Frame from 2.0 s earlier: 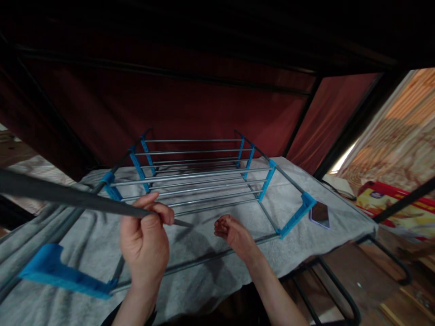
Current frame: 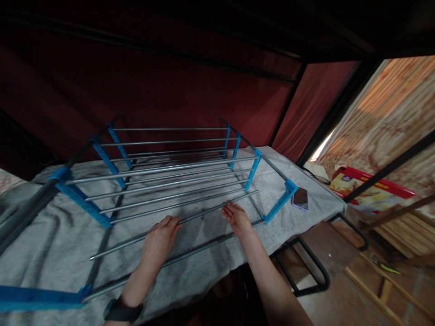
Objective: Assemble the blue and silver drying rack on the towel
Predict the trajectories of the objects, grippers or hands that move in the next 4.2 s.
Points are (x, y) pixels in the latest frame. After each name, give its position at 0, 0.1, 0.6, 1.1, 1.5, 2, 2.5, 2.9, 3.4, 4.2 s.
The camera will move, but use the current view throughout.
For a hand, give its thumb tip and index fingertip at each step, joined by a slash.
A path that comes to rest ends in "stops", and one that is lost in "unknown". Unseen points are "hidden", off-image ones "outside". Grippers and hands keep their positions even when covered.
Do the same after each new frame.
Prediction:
left hand: (180, 225)/(180, 222) (181, 225)/(181, 222) (183, 231)/(185, 225) (177, 233)/(178, 230) (177, 229)/(177, 225) (174, 230)/(175, 227) (172, 231)/(173, 228) (172, 232)/(170, 228) (162, 232)/(165, 227) (159, 234)/(165, 229)
right hand: (227, 204)/(231, 206) (227, 205)/(231, 206) (229, 207)/(233, 208) (231, 206)/(235, 209) (231, 204)/(234, 203) (241, 197)/(238, 200) (252, 194)/(252, 194) (253, 195)/(259, 192) (250, 196)/(261, 193) (236, 208)/(237, 204)

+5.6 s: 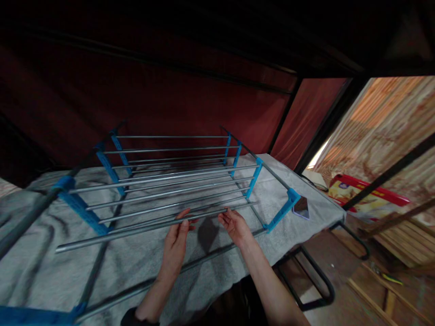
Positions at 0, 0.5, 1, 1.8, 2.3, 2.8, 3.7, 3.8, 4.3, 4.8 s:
silver metal rod: (185, 219) (160, 215) (166, 213) (196, 224) (199, 226) (199, 230) (194, 240) (195, 240) (189, 241) (194, 232)
left hand: (186, 221)/(187, 211) (153, 226)/(135, 200) (171, 224)/(171, 197) (192, 230)/(202, 219) (175, 236)/(178, 232) (150, 249)/(154, 243) (153, 264)/(164, 254) (154, 265)/(165, 255) (159, 259)/(165, 252) (157, 255)/(161, 245)
right hand: (227, 209)/(228, 210) (224, 216)/(217, 220) (228, 211)/(224, 212) (239, 204)/(237, 204) (242, 207)/(246, 207) (251, 207)/(257, 214) (254, 219)/(255, 215) (254, 218)/(256, 215) (248, 219)/(249, 215) (247, 210)/(250, 207)

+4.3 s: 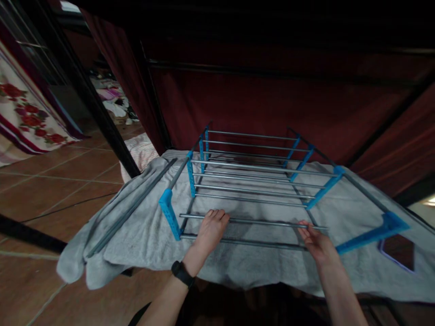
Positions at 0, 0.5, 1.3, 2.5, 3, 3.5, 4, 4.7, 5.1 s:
silver metal rod: (245, 221) (252, 214) (258, 215) (253, 214) (251, 215) (252, 215) (255, 215) (250, 215) (249, 216)
left hand: (225, 222)/(228, 220) (224, 219)/(225, 213) (226, 221)/(223, 216) (224, 219)/(220, 214) unknown
right hand: (304, 227)/(308, 222) (309, 215)/(314, 213) (336, 217)/(326, 212) (329, 220)/(330, 219) (329, 220)/(330, 224) (328, 217)/(328, 217) (327, 217)/(328, 211) (315, 213)/(310, 209) (307, 211)/(303, 210)

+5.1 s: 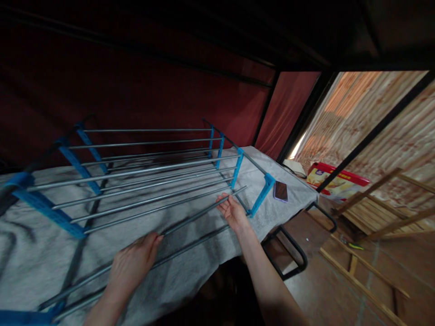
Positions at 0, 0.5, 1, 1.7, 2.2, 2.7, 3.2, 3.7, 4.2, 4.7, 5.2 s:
silver metal rod: (175, 226) (178, 228) (178, 223) (180, 220) (182, 218) (186, 215) (190, 213) (181, 213) (185, 210) (178, 216) (170, 216)
left hand: (158, 240)/(156, 242) (168, 238)/(169, 234) (159, 237)/(161, 233) (153, 237)/(152, 233) (153, 235)/(153, 231) (159, 229)/(159, 227) (139, 232)/(141, 232) (102, 241)/(100, 231) (114, 234)/(113, 230) (143, 230)/(137, 231) (136, 231)/(135, 229)
right hand: (228, 195)/(225, 196) (194, 220)/(195, 218) (196, 220)/(198, 214) (200, 211)/(201, 211) (204, 206)/(207, 210) (206, 206)/(209, 206) (212, 203)/(215, 204) (220, 200)/(221, 200) (221, 198)/(222, 200) (212, 199)/(215, 203) (215, 198)/(217, 199)

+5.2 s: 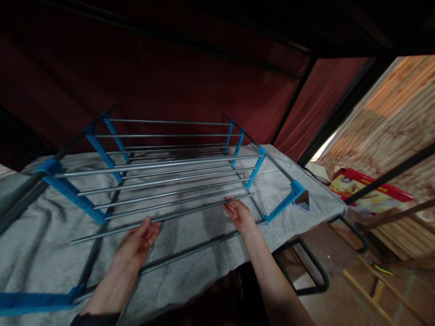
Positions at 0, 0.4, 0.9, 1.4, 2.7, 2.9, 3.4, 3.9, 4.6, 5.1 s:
silver metal rod: (184, 213) (183, 213) (182, 213) (184, 212) (181, 217) (178, 218) (182, 215) (178, 210) (164, 205) (120, 223)
left hand: (151, 223)/(150, 222) (153, 222)/(152, 219) (152, 223)/(152, 220) (155, 221)/(154, 220) (164, 224)/(159, 222) (162, 225)/(159, 221) (158, 222)/(159, 218) (159, 218)/(166, 210) (156, 211)/(166, 201) (128, 222)/(112, 198)
right hand: (230, 199)/(233, 200) (233, 195)/(236, 202) (233, 198)/(235, 200) (235, 196)/(238, 202) (235, 204)/(235, 204) (235, 205)/(235, 203) (238, 204)/(239, 204) (240, 205)/(240, 202) (238, 201)/(238, 199) (217, 205)/(213, 209)

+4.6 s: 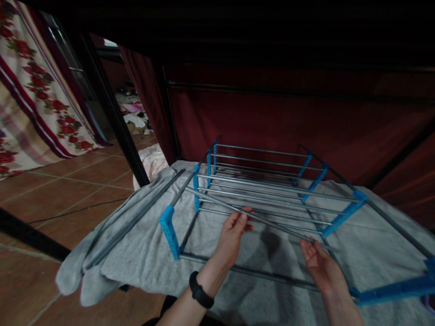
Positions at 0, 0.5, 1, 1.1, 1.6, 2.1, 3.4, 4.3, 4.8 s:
silver metal rod: (241, 213) (237, 214) (262, 224) (272, 230) (267, 231) (257, 233) (251, 235) (249, 234) (248, 233)
left hand: (246, 215)/(249, 210) (244, 215)/(232, 196) (264, 237)/(276, 214) (269, 239)/(286, 221) (255, 235)/(273, 228) (251, 235)/(262, 230) (239, 236)/(237, 233) (233, 233)/(231, 233) (235, 233)/(233, 231)
right hand: (311, 242)/(312, 240) (290, 234)/(284, 237) (294, 236)/(292, 234) (297, 235)/(294, 235) (307, 237)/(305, 231) (315, 234)/(313, 233) (319, 243)/(323, 246) (322, 247)/(325, 246) (321, 247)/(326, 246)

